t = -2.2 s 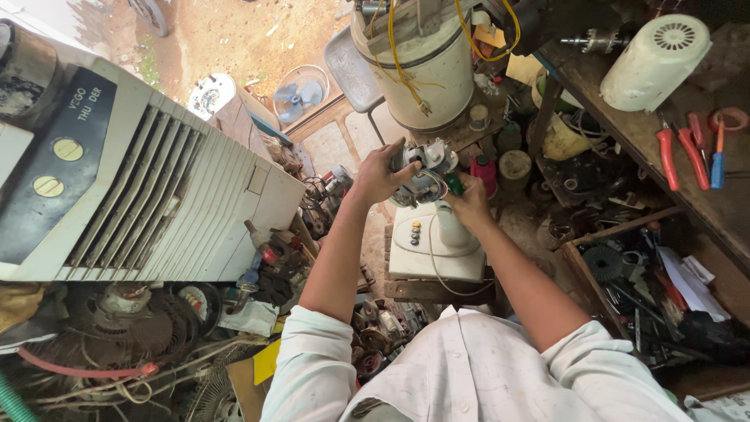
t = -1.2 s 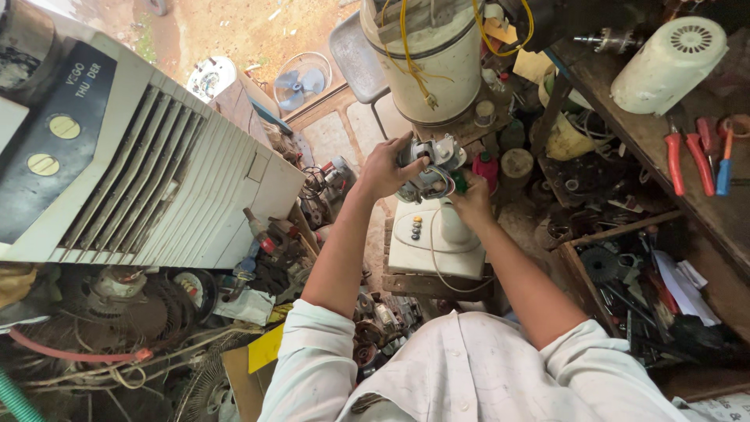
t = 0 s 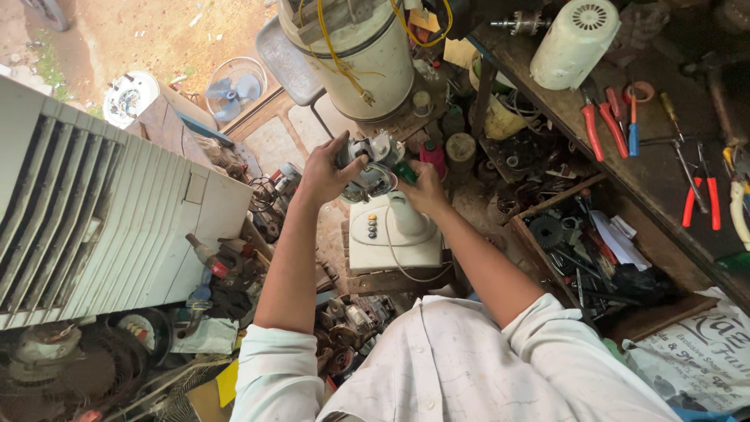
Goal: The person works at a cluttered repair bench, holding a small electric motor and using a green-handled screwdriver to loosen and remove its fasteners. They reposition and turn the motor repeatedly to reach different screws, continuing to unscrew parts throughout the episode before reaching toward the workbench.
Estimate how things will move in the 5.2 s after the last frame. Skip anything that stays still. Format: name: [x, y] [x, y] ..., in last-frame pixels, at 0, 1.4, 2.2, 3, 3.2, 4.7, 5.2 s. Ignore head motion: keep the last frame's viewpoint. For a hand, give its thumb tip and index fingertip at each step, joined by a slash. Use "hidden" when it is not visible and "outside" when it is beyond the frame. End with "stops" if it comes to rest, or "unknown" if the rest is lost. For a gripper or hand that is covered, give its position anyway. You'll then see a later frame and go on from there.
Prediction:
small electric fan motor: [370, 166] [385, 161] [400, 165] [340, 199] [336, 206] hidden hidden
green-handled screwdriver: [403, 171] [421, 170] [470, 153] [635, 237] [663, 212] outside outside
left hand: [364, 161]/[345, 134] [379, 159]/[357, 128] [394, 165]/[369, 132] [334, 207]/[320, 170] [306, 211]/[311, 180] unknown
right hand: [385, 179]/[388, 171] [402, 173]/[404, 170] [449, 144]/[450, 144] [617, 229]/[633, 231] [646, 207]/[663, 207] outside outside

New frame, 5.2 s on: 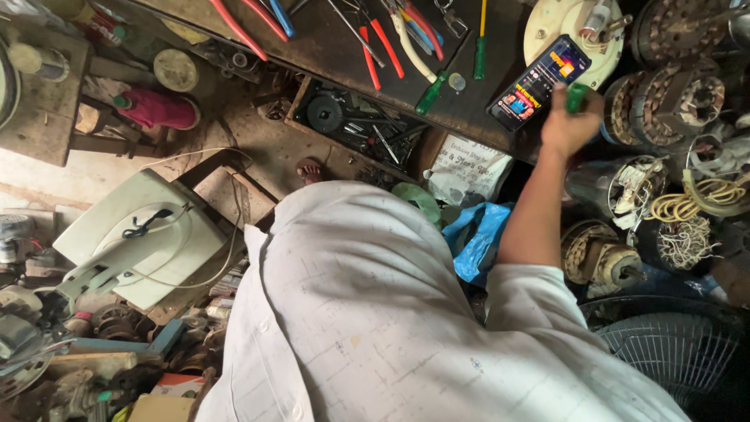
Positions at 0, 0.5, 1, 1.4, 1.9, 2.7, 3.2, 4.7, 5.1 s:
small electric fan motor: hidden hidden [126, 359] [127, 348] [97, 400] [55, 308] [98, 268] [100, 259] [106, 248]
green-handled screwdriver: [577, 97] [546, 21] [275, 160] [239, 239] [233, 242] [222, 212] [170, 204] [120, 213] [88, 218]
right hand: [561, 78]/[580, 79] [566, 26]/[575, 9] [317, 157]/[298, 142] [262, 236]/[234, 226] [260, 238]/[239, 228] [235, 220]/[220, 205] [185, 210]/[157, 192] [126, 222]/[108, 208] [128, 198]/[79, 209]

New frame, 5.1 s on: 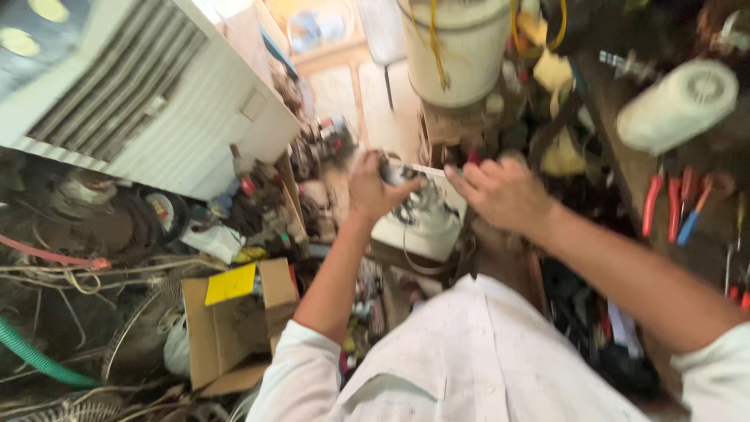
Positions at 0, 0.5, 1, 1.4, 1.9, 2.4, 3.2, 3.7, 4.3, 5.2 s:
green-handled screwdriver: [445, 175] [452, 170] [458, 172] [468, 169] [466, 175] [463, 175] [472, 187] [467, 191] [468, 188] [471, 187]
right hand: [471, 190]/[451, 168] [459, 182]/[458, 162] [459, 178]/[455, 175] [469, 174]/[466, 161] [460, 179]/[464, 166] [459, 176]/[464, 171] [473, 195]/[476, 180] [470, 200]/[469, 184] [469, 195]/[470, 183] [474, 192]/[467, 181]

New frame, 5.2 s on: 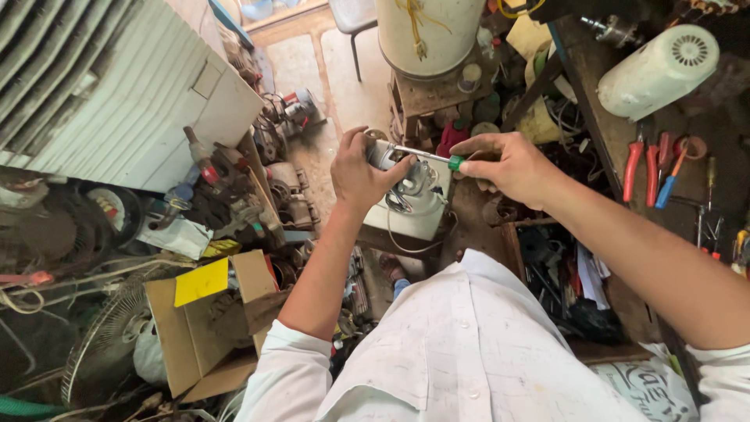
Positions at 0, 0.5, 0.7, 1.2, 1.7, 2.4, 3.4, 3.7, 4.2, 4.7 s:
small electric fan motor: [396, 166] [400, 168] [402, 168] [406, 163] [412, 162] [413, 161] [420, 154] [430, 152] [448, 145] [443, 159]
green-handled screwdriver: [456, 163] [464, 170] [471, 162] [457, 154] [472, 154] [466, 147] [481, 142] [503, 142] [529, 136] [521, 122]
left hand: [410, 159]/[376, 140] [417, 165]/[379, 147] [423, 165]/[383, 148] [425, 163]/[383, 136] [425, 155]/[385, 132] [424, 156]/[383, 134] [434, 149]/[396, 132] [446, 148]/[406, 132] [468, 141]/[423, 123] [458, 158]/[419, 137]
right hand: [460, 169]/[450, 156] [469, 182]/[455, 166] [491, 180]/[459, 157] [483, 171]/[470, 146] [473, 164]/[465, 148] [481, 161]/[469, 139] [487, 157]/[484, 133] [504, 138]/[498, 133] [532, 145]/[527, 117] [536, 138]/[525, 123]

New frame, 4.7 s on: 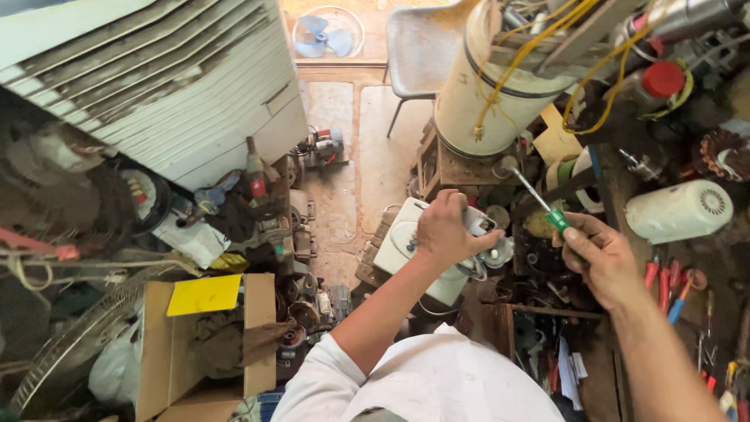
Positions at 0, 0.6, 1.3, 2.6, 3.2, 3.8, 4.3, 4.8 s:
small electric fan motor: [482, 232] [443, 228] [413, 237] [394, 252] [395, 252] [399, 253] [398, 256] [410, 241]
green-handled screwdriver: [555, 218] [508, 252] [511, 274] [477, 285] [481, 285] [479, 283] [472, 272] [472, 249]
left hand: [497, 235]/[463, 206] [509, 241]/[506, 216] [428, 199]/[406, 186] [398, 220]/[384, 194] [399, 222]/[386, 195] [398, 225]/[394, 215] [401, 224]/[389, 212] [419, 211]/[401, 208]
right hand: [568, 236]/[558, 220] [516, 272]/[517, 245] [514, 289]/[520, 273] [479, 307]/[487, 286] [483, 307]/[491, 287] [483, 301]/[473, 266] [470, 283]/[469, 262] [469, 256]/[473, 248]

